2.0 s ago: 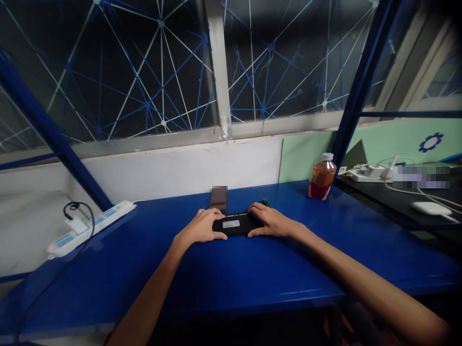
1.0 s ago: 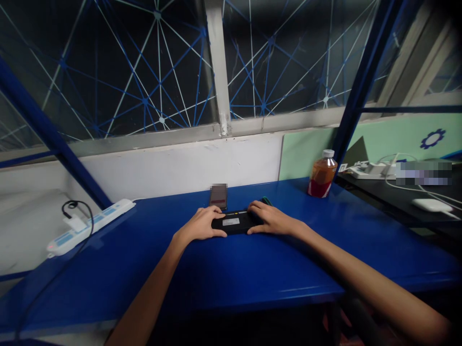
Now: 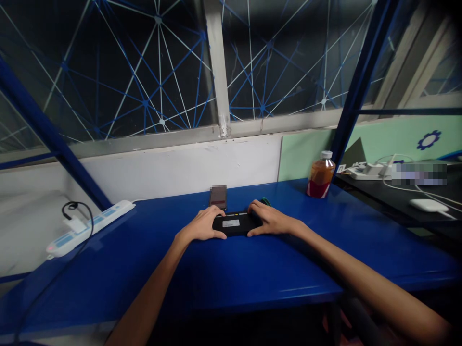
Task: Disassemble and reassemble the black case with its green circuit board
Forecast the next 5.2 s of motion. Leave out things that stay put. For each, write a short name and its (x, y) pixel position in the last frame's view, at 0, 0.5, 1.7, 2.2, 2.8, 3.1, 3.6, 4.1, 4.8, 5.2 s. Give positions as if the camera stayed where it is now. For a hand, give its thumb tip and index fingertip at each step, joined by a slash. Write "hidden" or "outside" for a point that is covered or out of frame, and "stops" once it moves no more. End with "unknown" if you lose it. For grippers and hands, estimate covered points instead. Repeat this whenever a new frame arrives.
left hand: (227, 238)/(226, 218) (227, 237)/(226, 218) (228, 235)/(227, 216) (228, 238)/(231, 210) (228, 237)/(233, 213) (227, 240)/(231, 209) (213, 239)/(226, 213) stops
right hand: (249, 237)/(249, 216) (249, 236)/(249, 216) (249, 234)/(249, 217) (250, 236)/(244, 208) (249, 237)/(243, 211) (249, 237)/(243, 210) stops

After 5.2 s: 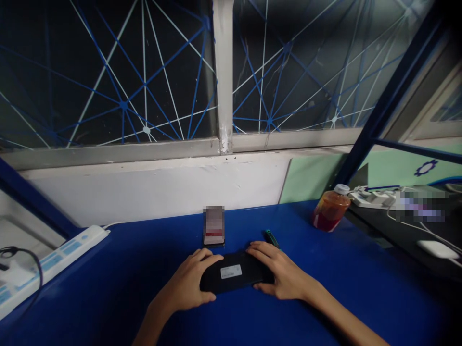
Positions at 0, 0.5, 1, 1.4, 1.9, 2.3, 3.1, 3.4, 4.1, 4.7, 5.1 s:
green and black screwdriver: (272, 238) (272, 238) (276, 243) (279, 246) (283, 231) (282, 237) (285, 236) (285, 239) (282, 243) (290, 237) (295, 233)
left hand: (211, 298)/(224, 258) (212, 294)/(224, 256) (225, 294)/(229, 249) (222, 297)/(228, 253) (241, 294)/(239, 257) (258, 292)/(258, 263) (273, 286)/(266, 257) (262, 271)/(262, 262) (258, 267)/(261, 267) (266, 292)/(260, 255) (261, 281)/(253, 247)
right hand: (261, 286)/(247, 252) (260, 288)/(246, 251) (261, 270)/(256, 240) (272, 238)/(278, 229) (278, 229)/(278, 222) (283, 235)/(281, 224) (288, 233)/(287, 224) (289, 234)/(287, 227) (287, 241)/(284, 231) (295, 233)/(294, 225) (301, 229)/(305, 220)

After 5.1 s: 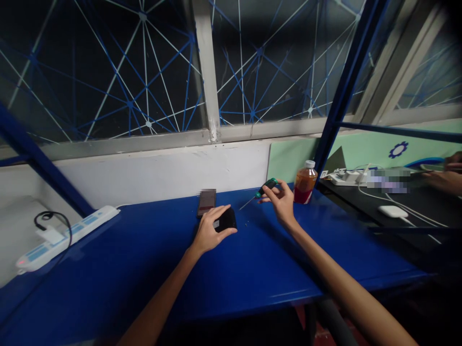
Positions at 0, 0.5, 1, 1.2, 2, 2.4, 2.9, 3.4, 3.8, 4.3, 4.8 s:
right hand: (265, 187)/(271, 184) (263, 189)/(269, 186) (262, 190)/(267, 186) (264, 189)/(264, 186) (265, 189)/(267, 189) (265, 190)/(267, 188) (264, 190)/(266, 185) (266, 189)/(267, 185) (263, 191)/(267, 191) (260, 193)/(265, 194) (264, 191)/(268, 195)

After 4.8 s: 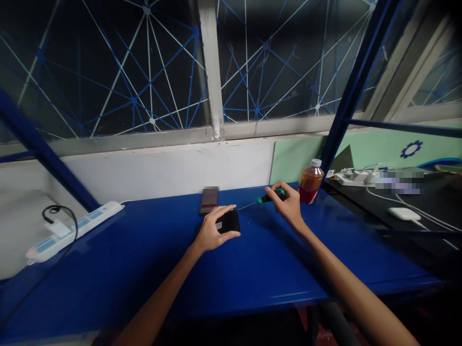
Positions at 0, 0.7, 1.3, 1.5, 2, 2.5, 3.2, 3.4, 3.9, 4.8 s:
right hand: (268, 189)/(272, 194) (267, 190)/(269, 186) (265, 192)/(269, 183) (264, 192)/(270, 183) (266, 190)/(270, 181) (263, 194)/(267, 180) (262, 192)/(265, 183) (260, 195)/(264, 184) (257, 198)/(263, 187) (257, 199)/(264, 185)

